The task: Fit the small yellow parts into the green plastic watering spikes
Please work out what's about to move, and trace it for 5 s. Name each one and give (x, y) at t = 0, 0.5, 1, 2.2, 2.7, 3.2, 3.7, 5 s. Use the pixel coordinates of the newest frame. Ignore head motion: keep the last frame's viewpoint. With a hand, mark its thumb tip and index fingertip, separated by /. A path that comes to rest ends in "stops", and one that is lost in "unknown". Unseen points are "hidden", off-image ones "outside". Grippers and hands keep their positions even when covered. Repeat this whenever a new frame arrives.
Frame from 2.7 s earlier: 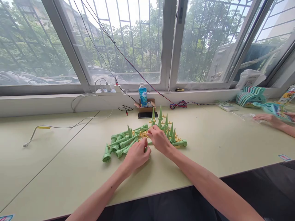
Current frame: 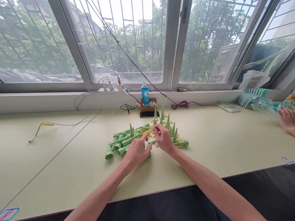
green plastic watering spike: (148, 151) (148, 145) (144, 135) (143, 132) (144, 132) (145, 131) (146, 133) (149, 140)
small yellow plastic valve: (153, 128) (153, 128) (152, 129) (148, 132) (147, 132) (148, 132) stops
left hand: (151, 144)/(149, 143) (150, 144)/(150, 140) (147, 132)/(146, 134) (147, 131)/(144, 133) (148, 131)/(144, 133) (148, 133)/(145, 134) (143, 129)/(145, 132) (149, 132)/(146, 134)
right hand: (154, 128)/(153, 132) (154, 128)/(154, 133) (153, 129)/(153, 133) (150, 133)/(151, 137) (150, 133)/(150, 138) (149, 132)/(151, 137) (150, 131)/(152, 136) (151, 131)/(153, 136)

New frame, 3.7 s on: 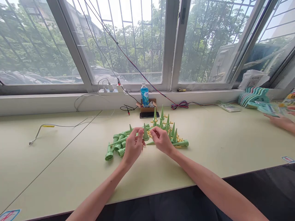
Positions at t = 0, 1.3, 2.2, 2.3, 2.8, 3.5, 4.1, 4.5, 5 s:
green plastic watering spike: (146, 133) (149, 141) (148, 137) (147, 135) (146, 136) (148, 135) (151, 137) (151, 135) (150, 140)
left hand: (143, 130)/(145, 133) (149, 133)/(146, 135) (142, 130)/(145, 146) (143, 130)/(146, 147) (145, 132)/(150, 145) (150, 143)/(152, 138) (149, 140)/(152, 133) (143, 131)/(147, 132) (150, 135)/(151, 142)
right hand: (150, 131)/(152, 137) (151, 131)/(153, 136) (153, 131)/(153, 136) (153, 133)/(153, 137) (153, 136)/(151, 138) (156, 137)/(154, 140) (157, 135)/(155, 138) (158, 134)/(155, 136) (156, 136)/(154, 138)

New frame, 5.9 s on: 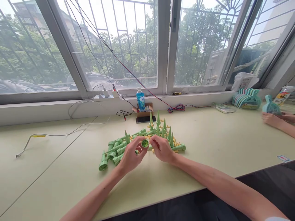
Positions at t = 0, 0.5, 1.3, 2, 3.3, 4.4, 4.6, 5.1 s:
green plastic watering spike: (145, 144) (149, 137) (146, 139) (148, 141) (147, 143) (147, 141) (147, 138) (148, 142)
left hand: (147, 147)/(147, 142) (144, 141)/(144, 148) (149, 144)/(148, 149) (148, 144)/(148, 139) (150, 147)/(150, 145) (147, 141)/(149, 149) (151, 147)/(152, 146) (149, 145)/(150, 143)
right hand: (151, 141)/(152, 146) (156, 136)/(155, 141) (152, 139)/(152, 144) stops

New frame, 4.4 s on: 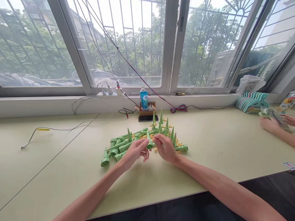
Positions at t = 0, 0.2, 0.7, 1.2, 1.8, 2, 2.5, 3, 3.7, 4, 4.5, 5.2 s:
green plastic watering spike: (149, 139) (149, 137) (150, 140) (151, 141) (152, 148) (150, 142) (150, 140) (148, 143) (150, 141) (151, 139) (150, 142) (150, 143)
left hand: (150, 140)/(151, 147) (153, 145)/(154, 145) (152, 144)/(152, 141) (148, 137)/(151, 152) (154, 145)/(150, 147) (154, 147)/(151, 144) (152, 144)/(149, 141) (148, 137)/(151, 149) (152, 146)/(152, 146) (151, 142)/(150, 139) (151, 139)/(152, 151) (153, 145)/(150, 145)

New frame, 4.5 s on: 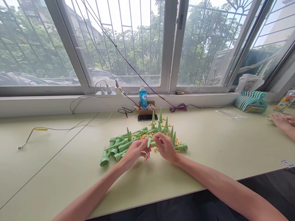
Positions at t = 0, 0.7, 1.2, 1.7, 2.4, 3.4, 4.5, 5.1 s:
left hand: (150, 138)/(151, 150) (152, 145)/(149, 144) (146, 136)/(149, 149) (147, 139)/(149, 149) (151, 146)/(152, 147) (148, 139)/(151, 149) (152, 145)/(148, 140) (148, 137)/(149, 143)

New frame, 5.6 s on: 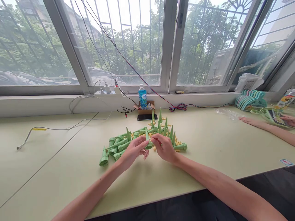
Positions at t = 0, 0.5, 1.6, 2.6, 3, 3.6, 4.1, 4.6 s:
green plastic watering spike: (147, 138) (148, 138) (149, 141) (150, 147) (150, 147) (148, 142) stops
left hand: (150, 141)/(150, 143) (152, 145)/(150, 141) (146, 134)/(151, 140) (153, 143)/(150, 145) (153, 147)/(149, 142) (151, 145)/(150, 142) (151, 144)/(148, 140) (147, 135)/(149, 149)

